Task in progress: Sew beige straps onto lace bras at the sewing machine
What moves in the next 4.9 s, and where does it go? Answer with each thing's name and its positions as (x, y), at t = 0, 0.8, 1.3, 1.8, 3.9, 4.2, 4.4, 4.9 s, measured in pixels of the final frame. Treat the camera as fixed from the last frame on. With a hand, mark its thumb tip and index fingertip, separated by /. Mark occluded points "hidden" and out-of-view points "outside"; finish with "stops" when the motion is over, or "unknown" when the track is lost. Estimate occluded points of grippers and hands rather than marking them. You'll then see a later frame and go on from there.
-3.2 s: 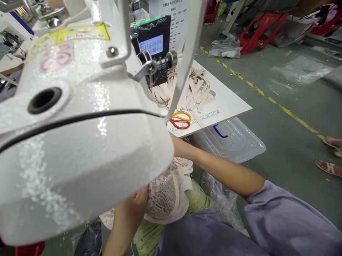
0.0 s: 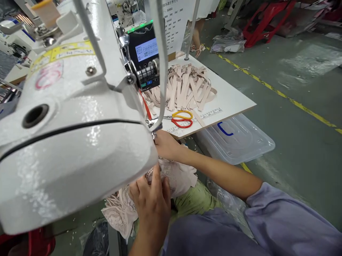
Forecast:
beige lace bra: (171, 179) (161, 184) (158, 185) (160, 189) (174, 201) (163, 201) (154, 203) (151, 204)
right hand: (148, 143)/(145, 143) (158, 165)/(158, 158) (155, 169)/(157, 159) (153, 168)/(156, 158) (173, 214)/(170, 212) (164, 188)/(165, 189) (158, 202)/(160, 200) (163, 221)/(159, 213)

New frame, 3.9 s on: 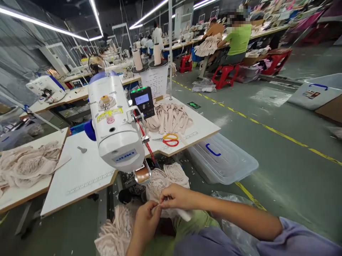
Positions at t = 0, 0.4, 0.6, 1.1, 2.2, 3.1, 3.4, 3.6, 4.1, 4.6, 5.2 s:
beige lace bra: (163, 196) (155, 199) (148, 203) (146, 200) (149, 199) (153, 189) (154, 189) (154, 189) (154, 187) (156, 186) (150, 181)
left hand: (160, 203)/(160, 209) (160, 212)/(164, 211) (148, 204)/(155, 197) (151, 206)/(152, 221) (158, 203)/(155, 200) (159, 198)/(158, 191) (162, 198)/(162, 194) (162, 197)/(162, 199) (160, 191)/(159, 195) (137, 209)/(142, 185) (148, 195)/(146, 179)
right hand: (162, 205)/(161, 206) (156, 188)/(157, 191) (152, 200)/(154, 201) (155, 211)/(152, 207) (161, 201)/(161, 205) (169, 193)/(166, 191) (169, 195)/(166, 193) (167, 194)/(162, 191) (164, 191)/(162, 193) (159, 183)/(158, 185) (148, 168)/(153, 168)

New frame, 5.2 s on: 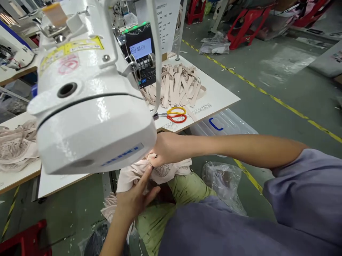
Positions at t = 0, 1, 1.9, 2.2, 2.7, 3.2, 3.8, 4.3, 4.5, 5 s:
beige lace bra: (155, 172) (154, 171) (156, 169) (159, 169) (162, 167) (162, 165) (159, 166) (166, 178) (182, 182) (166, 176)
left hand: (153, 186)/(150, 169) (152, 178)/(149, 162) (152, 182)/(148, 163) (153, 175)/(144, 158) (154, 174)/(142, 158) (154, 174)/(143, 158) (152, 174)/(137, 159) (189, 201)/(161, 177) (178, 208)/(170, 192) (166, 188)/(169, 200)
right hand: (153, 158)/(159, 159) (152, 154)/(151, 156) (150, 146)/(146, 137) unknown

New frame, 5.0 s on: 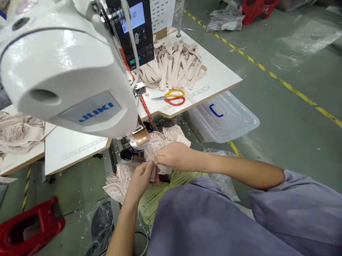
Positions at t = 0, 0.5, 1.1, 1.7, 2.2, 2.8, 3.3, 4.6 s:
beige lace bra: (156, 153) (151, 153) (157, 149) (149, 156) (147, 158) (143, 158) (143, 159) (138, 164)
red and yellow scissors: (172, 97) (172, 97) (172, 97) (180, 158) (169, 164) (160, 166) (180, 147) (168, 90)
left hand: (156, 162)/(158, 172) (149, 163)/(154, 169) (143, 159)/(145, 169) (139, 161)/(145, 168) (139, 165)/(142, 170) (138, 162)/(140, 169) (133, 163)/(135, 172) (174, 210)/(137, 167)
right hand: (160, 161)/(163, 163) (154, 162)/(153, 157) (169, 114)/(164, 113) (181, 160)/(175, 152) (169, 167)/(164, 160) (162, 171)/(156, 161) (174, 145)/(171, 140) (145, 152)/(146, 154)

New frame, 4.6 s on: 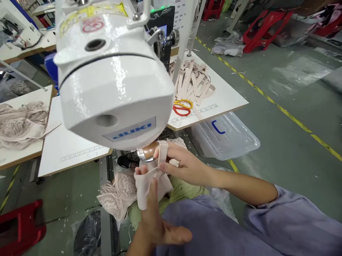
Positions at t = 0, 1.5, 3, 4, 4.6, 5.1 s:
beige lace bra: (152, 181) (152, 158) (159, 155) (179, 169) (168, 175) (194, 203)
left hand: (190, 242)/(151, 185) (154, 167)/(148, 148) (157, 168)/(144, 148) (183, 198)/(184, 175) (167, 195)/(173, 195) (161, 189)/(158, 182)
right hand: (162, 169)/(161, 171) (149, 129)/(147, 131) (162, 139)/(161, 139) (189, 183)/(187, 184) (183, 191)/(183, 193) unknown

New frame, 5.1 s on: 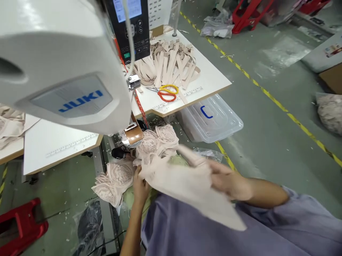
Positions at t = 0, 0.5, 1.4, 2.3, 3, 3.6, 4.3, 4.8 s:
beige lace bra: (179, 181) (162, 139) (135, 186) (164, 144) (145, 150) (146, 160) (142, 154) (143, 153)
beige strap: hidden hidden hidden (168, 65) (143, 117) hidden hidden hidden
left hand: (149, 173)/(147, 167) (155, 162)/(148, 151) (136, 184)/(137, 195) (160, 147)/(160, 150) (132, 145)/(132, 134) (133, 146)/(138, 140) (131, 137)/(134, 134) (130, 137)/(134, 134)

